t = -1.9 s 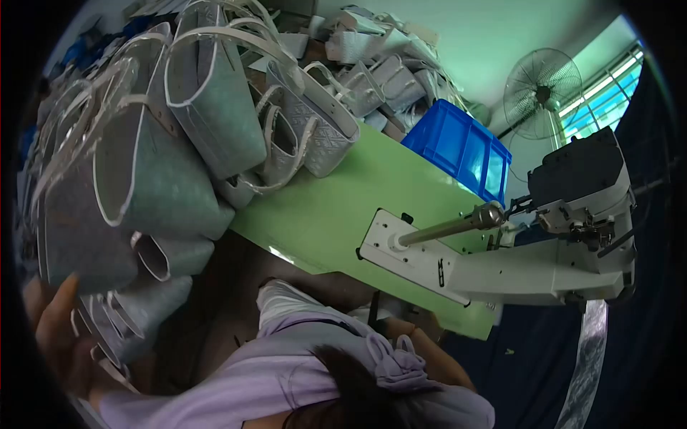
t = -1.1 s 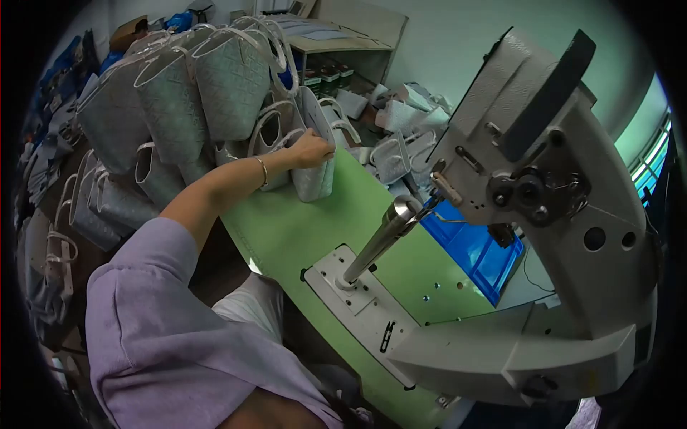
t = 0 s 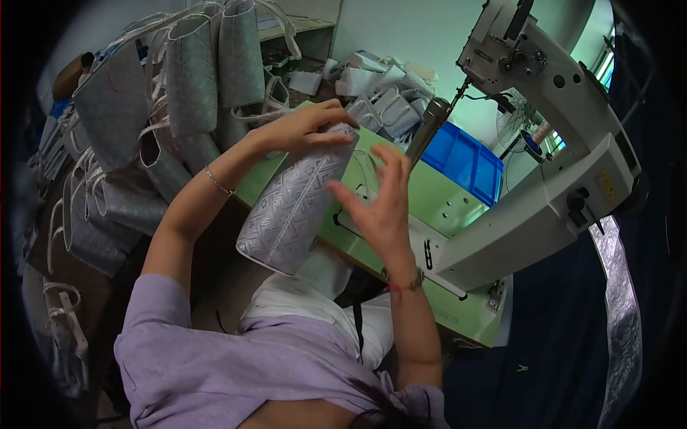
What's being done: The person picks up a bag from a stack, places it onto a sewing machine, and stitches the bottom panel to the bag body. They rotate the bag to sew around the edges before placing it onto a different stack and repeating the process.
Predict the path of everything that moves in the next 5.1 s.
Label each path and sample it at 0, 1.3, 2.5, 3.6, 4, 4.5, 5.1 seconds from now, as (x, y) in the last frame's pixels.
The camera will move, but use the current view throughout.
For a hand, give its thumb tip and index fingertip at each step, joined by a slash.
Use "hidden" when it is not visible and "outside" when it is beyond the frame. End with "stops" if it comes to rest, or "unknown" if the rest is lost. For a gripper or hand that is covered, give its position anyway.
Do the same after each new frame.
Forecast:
silver patterned handbag with pale studded base: (297, 204) (303, 176) (354, 145) (436, 95) (428, 87) (419, 85) (407, 84)
left hand: (347, 142)/(349, 128) (247, 30)/(260, 5) (220, 108)/(241, 49) (410, 119)/(450, 88) (413, 110)/(451, 88) (406, 99)/(458, 87) (410, 100)/(454, 90)
right hand: (337, 180)/(373, 152) (350, 187)/(347, 179) (422, 125)/(408, 127) (440, 174)/(447, 173) (454, 124)/(457, 119) (464, 105)/(468, 94) (474, 101)/(474, 96)

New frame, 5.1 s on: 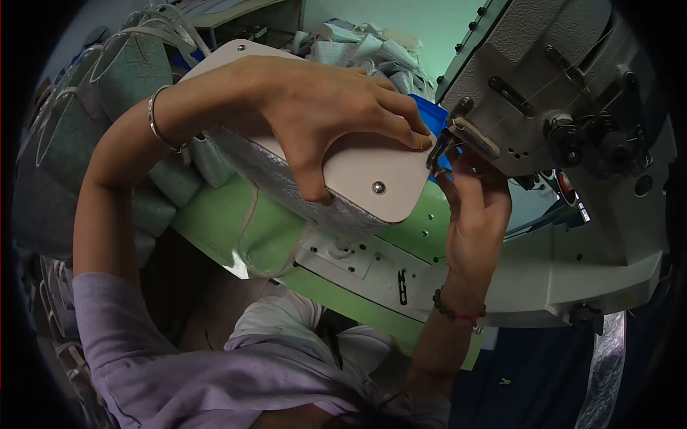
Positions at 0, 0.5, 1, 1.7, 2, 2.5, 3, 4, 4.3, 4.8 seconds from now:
silver patterned handbag with pale studded base: (317, 156) (314, 150) (317, 154) (321, 146) (323, 143) (321, 141) (326, 143) (324, 153) (323, 157) (310, 168)
left hand: (326, 184)/(420, 141) (323, 186)/(428, 143) (325, 192)/(416, 137) (329, 192)/(423, 146) (330, 190)/(424, 146) (328, 186)/(418, 141) (335, 177)/(422, 133) (338, 166)/(413, 131) (339, 166)/(408, 129) (341, 166)/(413, 125)
right hand: (457, 166)/(461, 146) (384, 291)/(382, 288) (365, 354)/(370, 362) (393, 283)/(399, 254) (394, 212)/(429, 163) (395, 203)/(422, 161) (399, 188)/(425, 154) (380, 166)/(411, 143) (385, 160)/(408, 139) (390, 151)/(391, 146)

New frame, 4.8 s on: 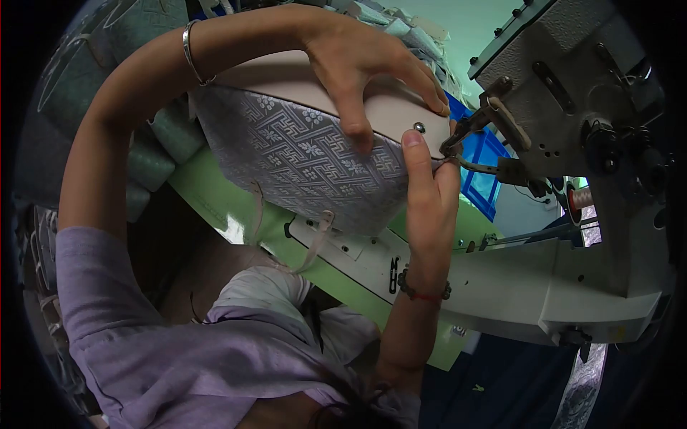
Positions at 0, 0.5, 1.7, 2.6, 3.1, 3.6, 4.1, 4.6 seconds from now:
silver patterned handbag with pale studded base: (322, 134) (317, 138) (295, 235) (314, 251) (338, 217) (365, 185) (372, 164) (387, 145)
left hand: (355, 137)/(438, 108) (355, 147)/(436, 101) (387, 183)/(394, 88) (241, 323)/(219, 272) (273, 337)/(243, 252) (293, 309)/(268, 211) (303, 274)/(300, 166) (333, 238)/(334, 134)
right hand: (413, 129)/(412, 125) (409, 127)/(416, 118) (421, 172)/(436, 115) (429, 216)/(449, 162) (427, 217)/(449, 164) (446, 236)/(453, 162) (433, 218)/(452, 162) (394, 228)/(451, 157)

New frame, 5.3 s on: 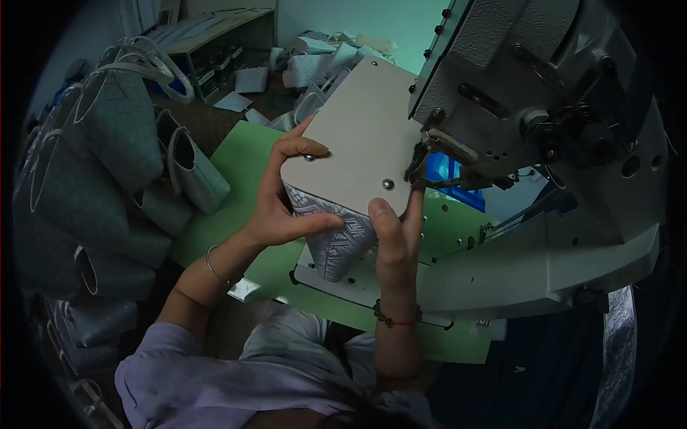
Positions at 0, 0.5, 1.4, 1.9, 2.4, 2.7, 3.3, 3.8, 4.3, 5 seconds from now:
silver patterned handbag with pale studded base: (354, 159) (358, 153) (337, 164) (309, 179) (313, 198) (306, 190) (310, 180) (308, 182) (288, 201) (279, 246)
left hand: (338, 230)/(320, 146) (344, 208)/(326, 131) (360, 217)/(312, 152) (384, 296)/(346, 231) (270, 230)/(367, 194) (265, 208)/(368, 177) (279, 184)/(376, 150) (287, 171)/(381, 136) (288, 198)/(369, 133) (323, 246)/(344, 143)
right hand: (379, 204)/(395, 155) (360, 176)/(390, 148) (371, 178)/(378, 133) (376, 207)/(374, 151) (392, 203)/(378, 151) (390, 226)/(391, 148) (368, 207)/(396, 151) (357, 173)/(391, 140) (364, 175)/(380, 138) (377, 183)/(380, 133)

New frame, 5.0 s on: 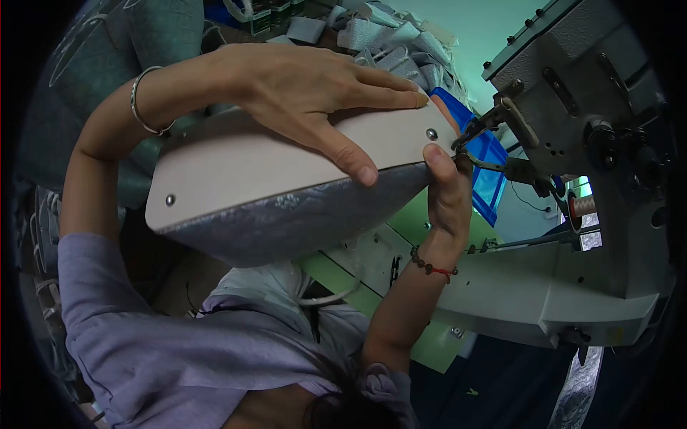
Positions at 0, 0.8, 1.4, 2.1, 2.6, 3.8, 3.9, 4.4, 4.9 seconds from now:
silver patterned handbag with pale studded base: (301, 177) (309, 235) (312, 238) (331, 207) (348, 182) (385, 134) (389, 130) (399, 114) (406, 107)
left hand: (352, 188)/(401, 97) (236, 280)/(313, 129) (217, 314)/(246, 233) (244, 322)/(226, 236) (272, 294)/(256, 191) (329, 222)/(335, 117) (334, 218)/(342, 115) (355, 188)/(367, 92) (372, 161)/(380, 75)
right hand: (429, 144)/(438, 102) (427, 199)/(453, 151) (433, 208)/(455, 154) (435, 206)/(457, 154) (433, 204)/(453, 156) (396, 203)/(454, 158) (392, 201)/(454, 156) (404, 162)/(442, 128) (397, 125)/(445, 112)

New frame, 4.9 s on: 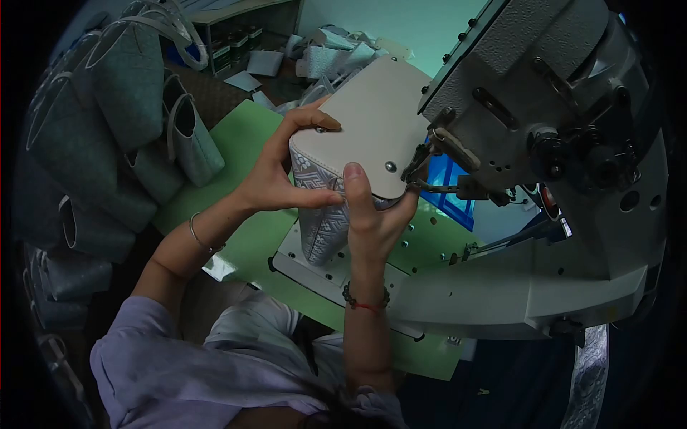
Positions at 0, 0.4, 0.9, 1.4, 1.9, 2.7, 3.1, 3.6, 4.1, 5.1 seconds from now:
silver patterned handbag with pale studded base: (356, 148) (359, 149) (345, 156) (318, 160) (296, 176) (297, 182) (305, 170) (304, 172) (302, 170) (310, 171)
left hand: (332, 204)/(327, 120) (342, 198)/(332, 117) (351, 214)/(318, 133) (361, 255)/(315, 179) (296, 305)/(338, 236) (275, 216)/(364, 188) (288, 210)/(388, 183) (281, 217)/(386, 206) (290, 221)/(375, 204) (293, 203)/(382, 176)
right hand: (349, 169)/(396, 143) (356, 157)/(398, 136) (362, 173)/(390, 132) (375, 185)/(376, 136) (391, 189)/(377, 149) (347, 246)/(363, 219) (354, 241)/(370, 210) (354, 245)/(357, 223) (351, 246)/(354, 225) (363, 236)/(373, 220)

